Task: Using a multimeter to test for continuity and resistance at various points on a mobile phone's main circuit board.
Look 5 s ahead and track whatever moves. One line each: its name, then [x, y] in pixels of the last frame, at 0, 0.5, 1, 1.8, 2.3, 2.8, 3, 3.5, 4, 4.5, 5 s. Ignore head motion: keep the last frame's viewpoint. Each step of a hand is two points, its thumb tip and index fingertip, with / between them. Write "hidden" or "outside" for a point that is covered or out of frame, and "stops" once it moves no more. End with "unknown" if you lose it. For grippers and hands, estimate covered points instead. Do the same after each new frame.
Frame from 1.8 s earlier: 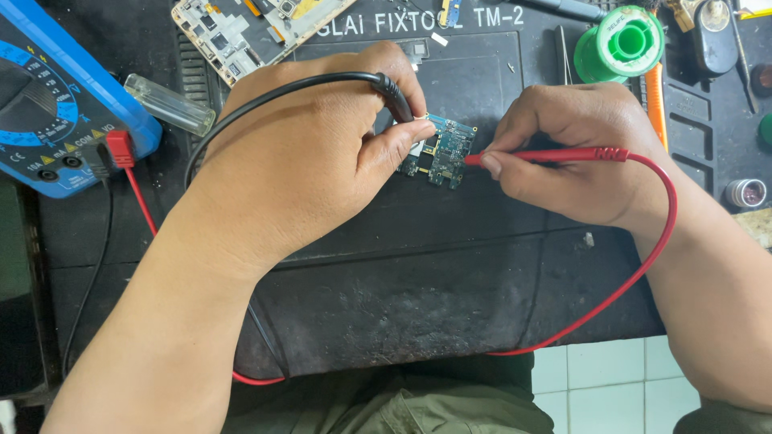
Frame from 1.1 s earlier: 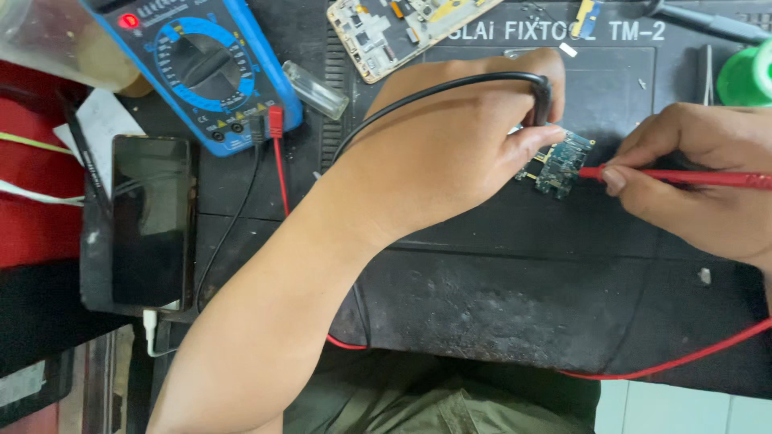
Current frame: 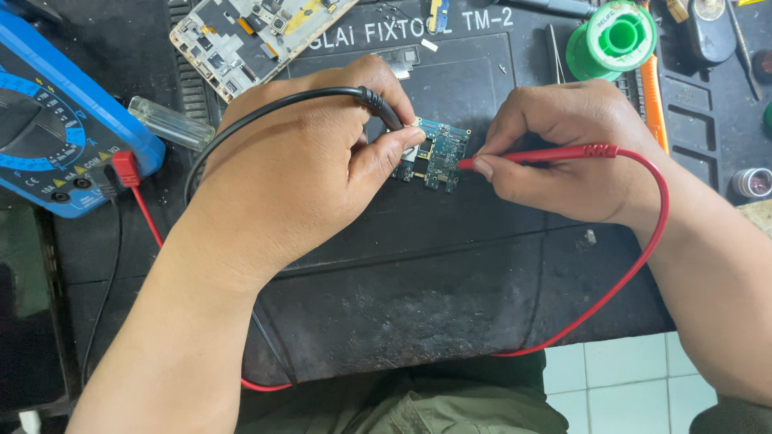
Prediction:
red multimeter probe: [540, 156] [537, 149] [550, 126] [548, 121] [545, 125] [533, 126] [526, 130] [527, 127] [536, 122] stops
black multimeter probe: [385, 112] [379, 110] [387, 113] [379, 103] [378, 107] [382, 106] [382, 110] [382, 110] [376, 108] [371, 105] [382, 105]
left hand: [414, 125]/[371, 160] [407, 134]/[382, 132] [414, 138]/[382, 144] [402, 128]/[375, 133] [402, 132]/[371, 138] [411, 131]/[382, 130] [408, 130]/[391, 127] [407, 128]/[391, 124] [405, 134]/[374, 140] [400, 133]/[371, 140] [409, 129]/[384, 127]
right hand: [477, 167]/[492, 160] [474, 163]/[483, 150] [494, 140]/[499, 138] [530, 141]/[524, 135] [509, 146]/[503, 136] [475, 141]/[479, 139] [472, 148]/[475, 146] [473, 144]/[477, 142] [481, 135]/[486, 130] [490, 135]/[487, 136] [477, 135]/[483, 136]

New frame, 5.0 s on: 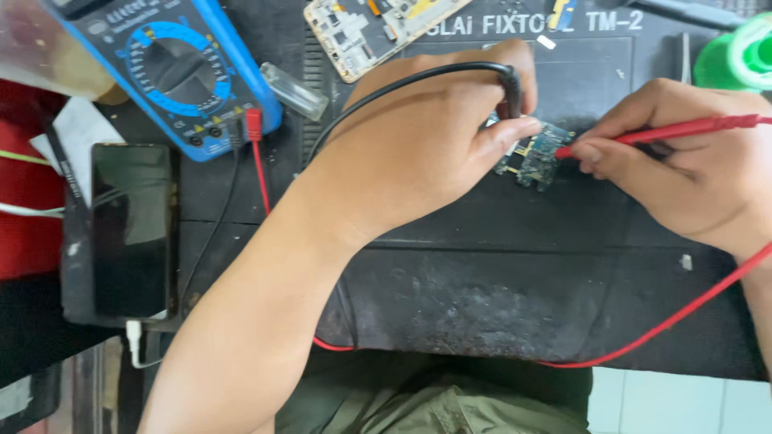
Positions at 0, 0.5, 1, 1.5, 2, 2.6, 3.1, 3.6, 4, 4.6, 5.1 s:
red multimeter probe: [651, 134] [646, 133] [649, 135] [639, 166] [640, 155] [642, 151] [638, 152] [635, 154] [680, 115] [667, 115] [665, 118]
right hand: [579, 139]/[585, 141] [579, 143]/[587, 144] [584, 136]/[590, 136] [573, 171]/[588, 166] [572, 162]/[581, 160] [571, 162]/[583, 156] [567, 165]/[577, 156] [567, 167]/[575, 158] [622, 106]/[620, 121] [609, 112]/[602, 124] [606, 112]/[602, 127]

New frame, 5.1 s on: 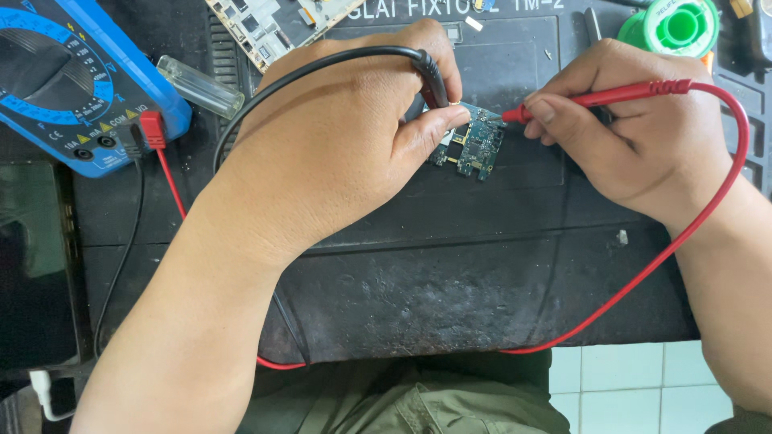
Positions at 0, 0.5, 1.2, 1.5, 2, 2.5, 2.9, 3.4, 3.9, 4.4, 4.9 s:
black multimeter probe: [433, 80] [434, 80] [443, 95] [451, 105] [449, 104] [447, 102] [454, 101] [457, 102] [471, 127] [478, 133] [473, 128]
left hand: [460, 109]/[437, 102] [460, 109]/[433, 101] [470, 117]/[448, 114] [483, 130]/[459, 124] [480, 128]/[459, 119] [480, 131]/[459, 124] [478, 134]/[459, 122] [482, 137]/[459, 123] [490, 137]/[481, 132] [491, 139]/[490, 134] [489, 135]/[484, 136]
right hand: [538, 95]/[537, 111] [539, 103]/[534, 97] [536, 95]/[538, 104] [536, 97]/[539, 107] [533, 98]/[539, 111] [531, 100]/[539, 113] [532, 97]/[530, 109] [547, 102]/[544, 103] [529, 106]/[538, 117] stops

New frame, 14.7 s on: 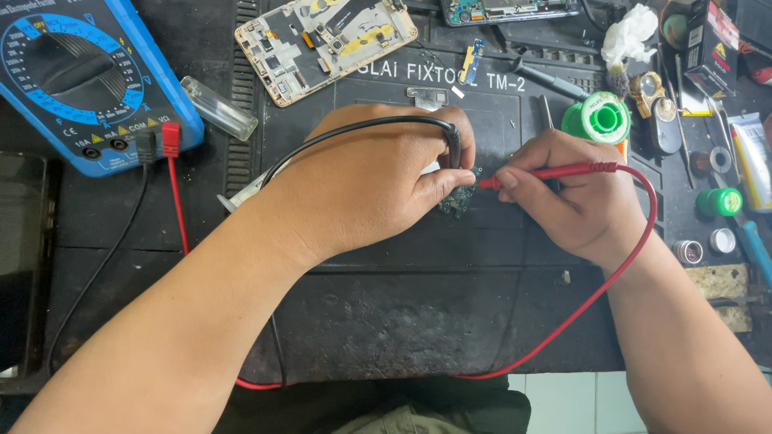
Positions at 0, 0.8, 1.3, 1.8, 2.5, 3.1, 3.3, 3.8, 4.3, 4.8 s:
black multimeter probe: [452, 146] [452, 143] [472, 167] [469, 164] [474, 160] [470, 161] [471, 158] [470, 158] [470, 156] [467, 149]
left hand: [470, 174]/[449, 177] [470, 172]/[453, 171] [473, 185]/[468, 181] [470, 182]/[466, 181] [477, 187]/[469, 174] [474, 185]/[465, 177] [474, 185]/[466, 176] [474, 186]/[466, 176] [475, 183]/[469, 179] [473, 179]/[462, 183]

